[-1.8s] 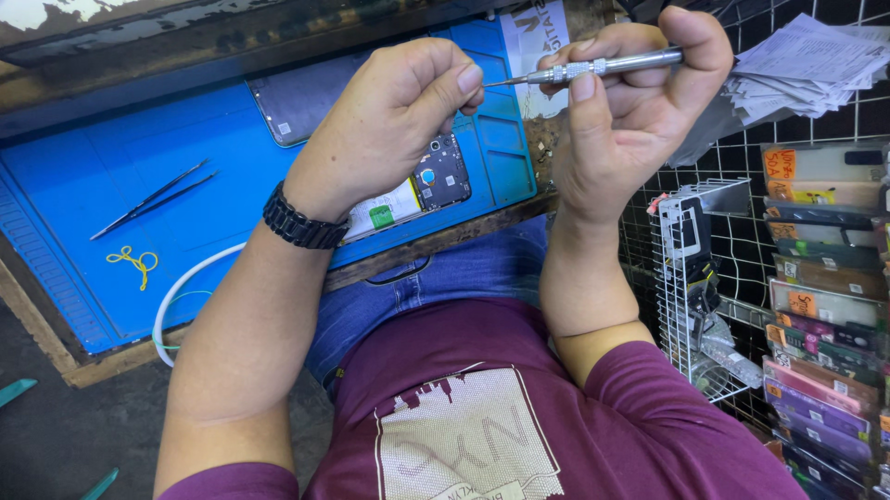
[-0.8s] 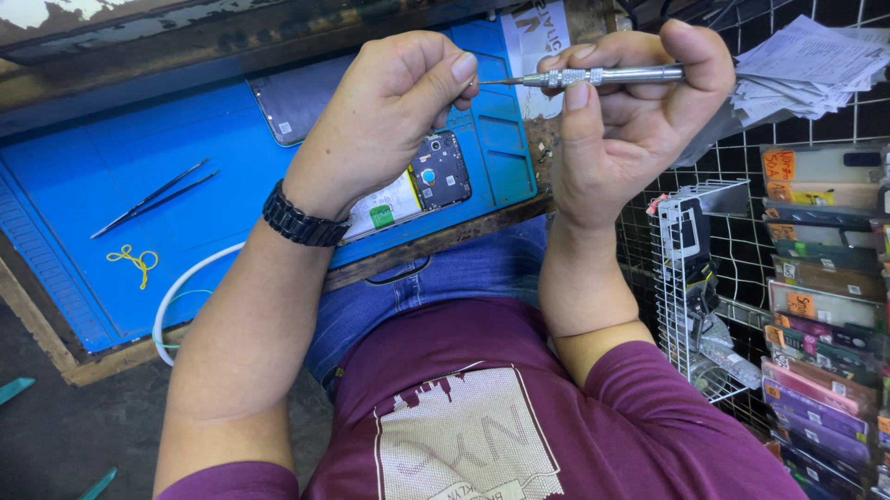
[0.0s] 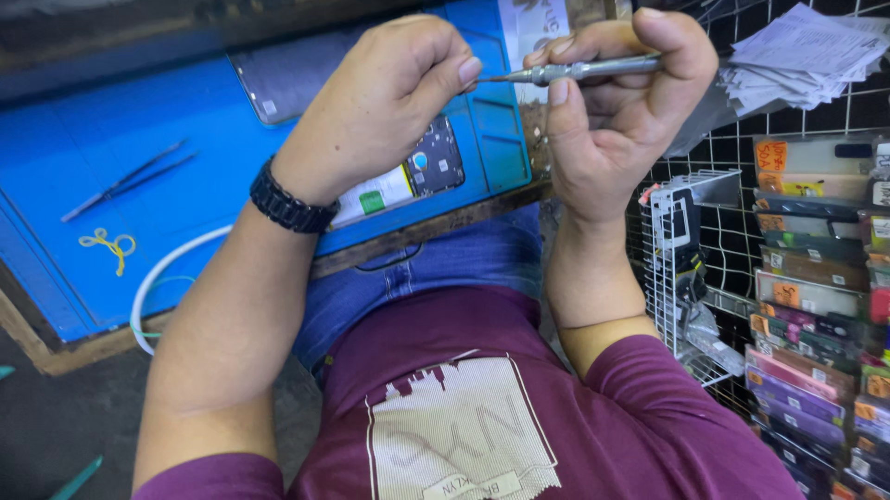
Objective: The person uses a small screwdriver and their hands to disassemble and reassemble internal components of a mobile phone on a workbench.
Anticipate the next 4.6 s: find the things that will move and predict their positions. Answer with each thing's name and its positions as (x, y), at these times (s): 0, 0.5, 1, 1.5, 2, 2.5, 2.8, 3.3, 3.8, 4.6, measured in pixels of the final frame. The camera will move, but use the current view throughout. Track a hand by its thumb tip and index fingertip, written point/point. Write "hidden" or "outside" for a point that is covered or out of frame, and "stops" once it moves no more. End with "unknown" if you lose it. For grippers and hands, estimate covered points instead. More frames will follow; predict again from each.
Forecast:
silver precision screwdriver: (573, 71) (522, 149) (493, 175) (464, 173) (455, 172) (452, 171) (449, 169) hidden hidden hidden
left hand: (477, 65)/(458, 77) (425, 164)/(461, 155) (413, 185)/(447, 181) (400, 169)/(449, 141) (407, 139)/(421, 105) (402, 129)/(410, 90) (400, 126)/(404, 86) (403, 123)/(402, 85) (395, 114)/(391, 77) (384, 100)/(382, 70)
right hand: (559, 81)/(647, 38) (503, 155)/(554, 113) (486, 177)/(509, 155) (475, 180)/(479, 167) (470, 190)/(483, 181) (474, 176)/(483, 169) (458, 176)/(481, 171) (454, 176)/(481, 172) (445, 180)/(482, 175) (572, 350)/(562, 334)

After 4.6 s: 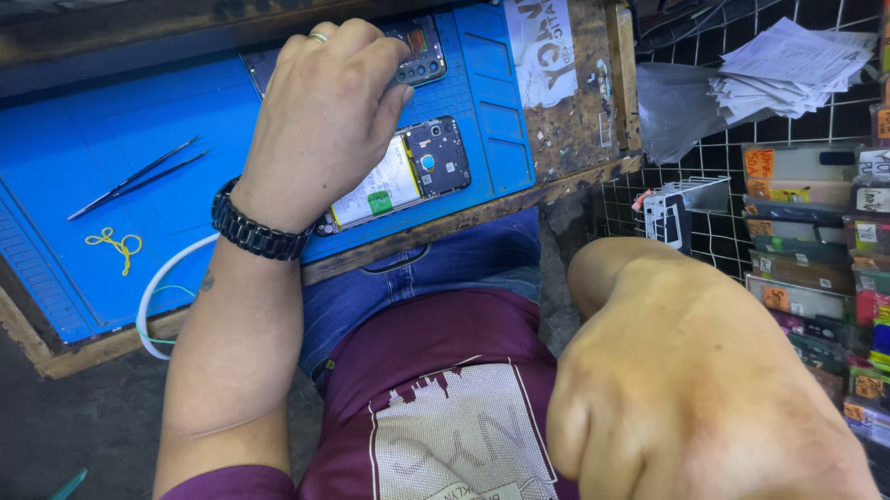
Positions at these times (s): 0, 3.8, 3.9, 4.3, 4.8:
silver precision screwdriver: hidden (557, 85) (554, 86) (587, 64) (649, 68)
right hand: (602, 339)/(592, 323) (561, 80)/(600, 37) (562, 81)/(603, 36) (591, 65)/(664, 2) (637, 73)/(760, 35)

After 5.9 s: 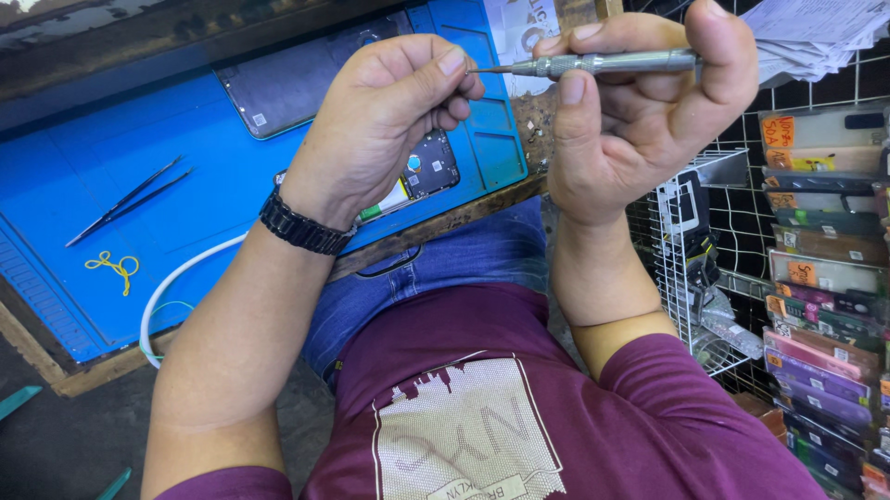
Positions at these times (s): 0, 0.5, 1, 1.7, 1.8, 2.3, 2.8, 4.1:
silver precision screwdriver: (594, 64) (586, 75) (589, 76) (595, 64) (594, 68) (512, 147) (492, 177) hidden
left hand: (452, 57)/(468, 81) (454, 57)/(468, 78) (459, 61)/(472, 81) (477, 77)/(465, 87) (479, 89)/(466, 94) (436, 163)/(454, 164) (427, 195)/(444, 192) (327, 81)/(360, 57)
right hand: (572, 76)/(704, 33) (571, 87)/(701, 45) (574, 86)/(705, 42) (577, 72)/(690, 28) (574, 80)/(685, 35) (503, 156)/(550, 104) (486, 181)/(517, 153) (462, 207)/(461, 199)

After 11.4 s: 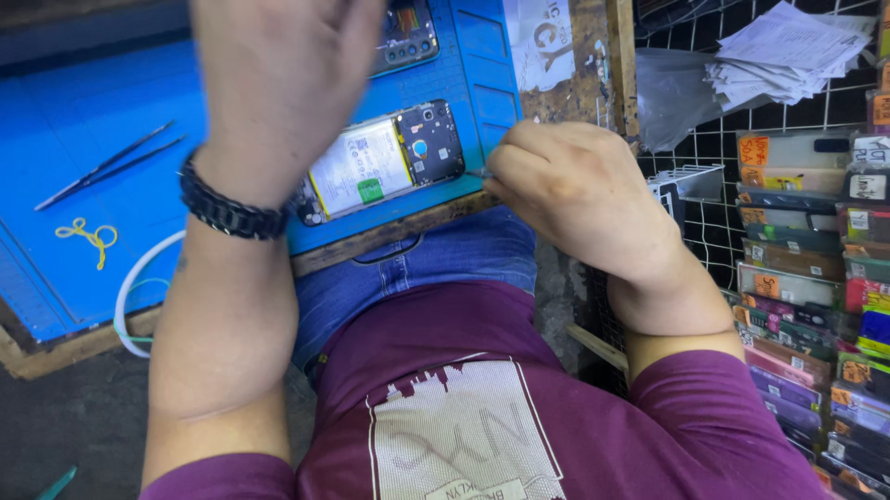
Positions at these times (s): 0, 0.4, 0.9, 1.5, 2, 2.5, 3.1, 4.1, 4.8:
silver precision screwdriver: (477, 174) (572, 103) (600, 83) (594, 87) (598, 88) (600, 87) (595, 91) (522, 141) (512, 145)
left hand: (370, 2)/(351, 12) (466, 59)/(449, 52) (498, 94)/(485, 81) (502, 107)/(485, 96) (502, 108)/(484, 98) (504, 110)/(484, 97) (505, 115)/(488, 102) (446, 148)/(473, 154) (435, 153)/(457, 161)
right hand: (491, 187)/(510, 178) (570, 112)/(588, 101) (591, 86)/(664, 58) (577, 94)/(657, 47) (583, 97)/(666, 47) (580, 99)/(662, 54) (578, 96)/(652, 59) (516, 146)/(554, 117) (499, 152)/(538, 122)

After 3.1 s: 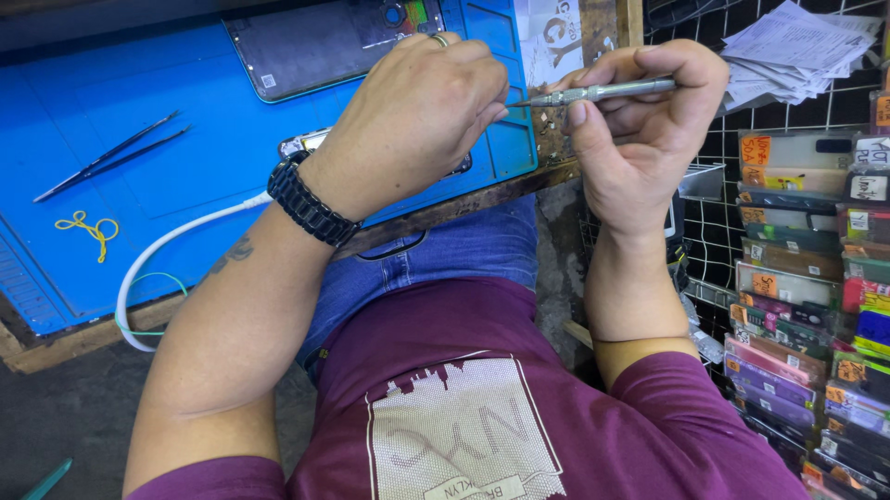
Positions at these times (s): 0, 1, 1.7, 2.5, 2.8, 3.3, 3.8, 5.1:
silver precision screwdriver: (594, 93) (519, 143) (508, 148) (484, 150) (505, 137) (505, 138) (491, 143) (489, 148)
left hand: (502, 117)/(484, 103) (442, 149)/(469, 155) (431, 154)/(454, 162) (412, 160)/(444, 160) (441, 152)/(463, 150) (443, 152)/(467, 149) (404, 95)/(443, 80) (298, 48)/(321, 56)
right hand: (576, 98)/(652, 62) (513, 148)/(552, 121) (495, 155)/(535, 126) (473, 159)/(501, 132) (501, 143)/(524, 119) (499, 144)/(522, 121) (507, 155)/(516, 135) (506, 158)/(518, 147)

